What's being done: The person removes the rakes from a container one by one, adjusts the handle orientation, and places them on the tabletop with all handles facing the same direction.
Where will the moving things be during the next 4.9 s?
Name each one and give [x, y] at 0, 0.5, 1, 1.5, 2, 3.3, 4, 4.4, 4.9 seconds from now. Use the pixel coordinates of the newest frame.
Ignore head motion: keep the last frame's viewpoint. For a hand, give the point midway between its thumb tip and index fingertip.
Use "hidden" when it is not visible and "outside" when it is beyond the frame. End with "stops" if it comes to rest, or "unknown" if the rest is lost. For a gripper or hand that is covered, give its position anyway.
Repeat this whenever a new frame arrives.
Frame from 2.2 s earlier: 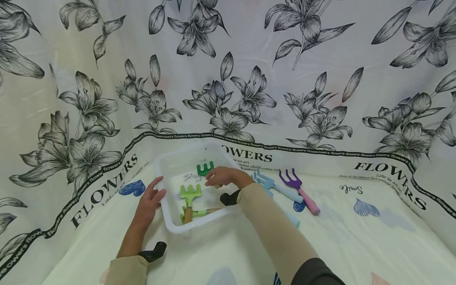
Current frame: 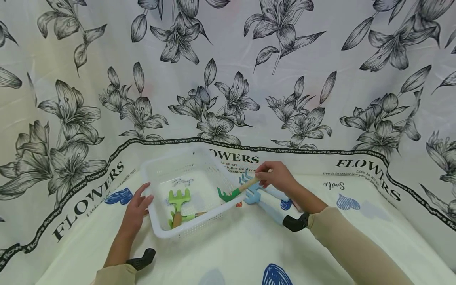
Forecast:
dark green rake with wooden handle: [238, 191] [251, 183] [273, 179] [293, 180] [306, 185] [303, 190] stops
right hand: [252, 175] [270, 173] [289, 167] [305, 169] [312, 178] [305, 207] [306, 200] [296, 186] [268, 174]

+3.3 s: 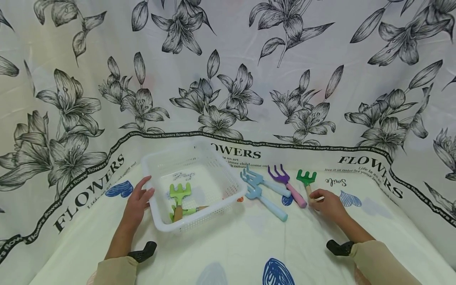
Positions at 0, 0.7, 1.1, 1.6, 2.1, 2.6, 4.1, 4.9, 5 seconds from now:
right hand: [307, 203] [308, 196] [298, 182] [270, 170] [241, 172] [217, 184] [168, 207] [164, 216] [164, 216]

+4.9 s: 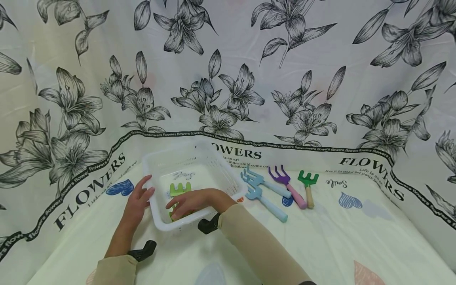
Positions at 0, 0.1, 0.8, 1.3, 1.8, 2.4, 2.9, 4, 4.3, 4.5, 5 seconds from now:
light green rake with wooden handle: [180, 196] [180, 196] [178, 191] [189, 189] [190, 187] [191, 187] [215, 181] [287, 182] [306, 182] [316, 181] [330, 187]
right hand: [165, 215] [165, 215] [169, 196] [177, 184] [182, 179] [194, 178] [220, 176] [299, 176] [315, 178] [321, 178] [329, 185]

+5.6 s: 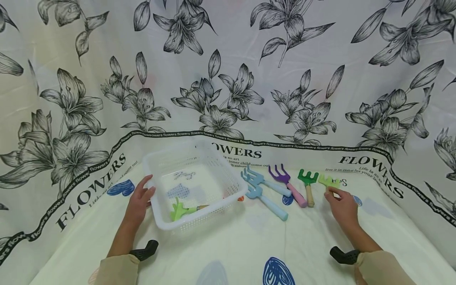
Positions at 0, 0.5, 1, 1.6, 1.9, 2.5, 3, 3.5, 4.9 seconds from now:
right hand: [324, 191] [321, 197] [315, 193] [287, 189] [273, 189] [251, 181] [226, 179] [209, 184] [196, 196]

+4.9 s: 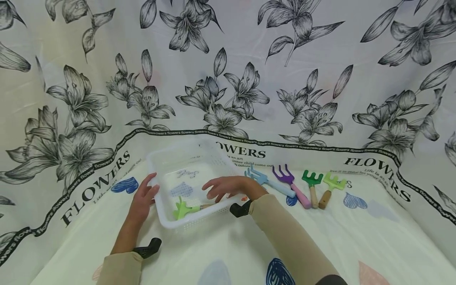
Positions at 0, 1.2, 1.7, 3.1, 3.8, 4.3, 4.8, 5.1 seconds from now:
light green rake with wooden handle: [199, 208] [198, 206] [198, 201] [210, 176] [235, 168] [251, 161] [273, 168] [285, 174]
right hand: [200, 195] [199, 191] [203, 188] [215, 165] [244, 160] [261, 153] [283, 160] [297, 164]

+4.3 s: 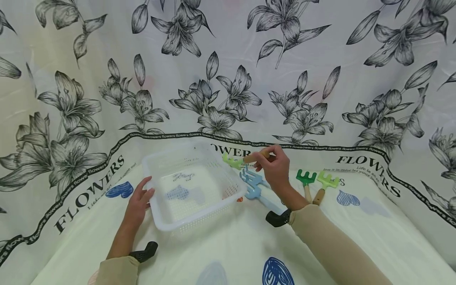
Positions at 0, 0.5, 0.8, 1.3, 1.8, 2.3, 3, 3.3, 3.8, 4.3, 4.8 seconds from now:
light green rake with wooden handle: [244, 162] [265, 168] [278, 173] [302, 176] [333, 178] [351, 187] [359, 191] [357, 191] [355, 191] stops
right hand: [254, 153] [276, 160] [289, 163] [313, 164] [337, 165] [353, 177] [364, 193] [360, 199] [359, 203] [355, 205] [355, 207]

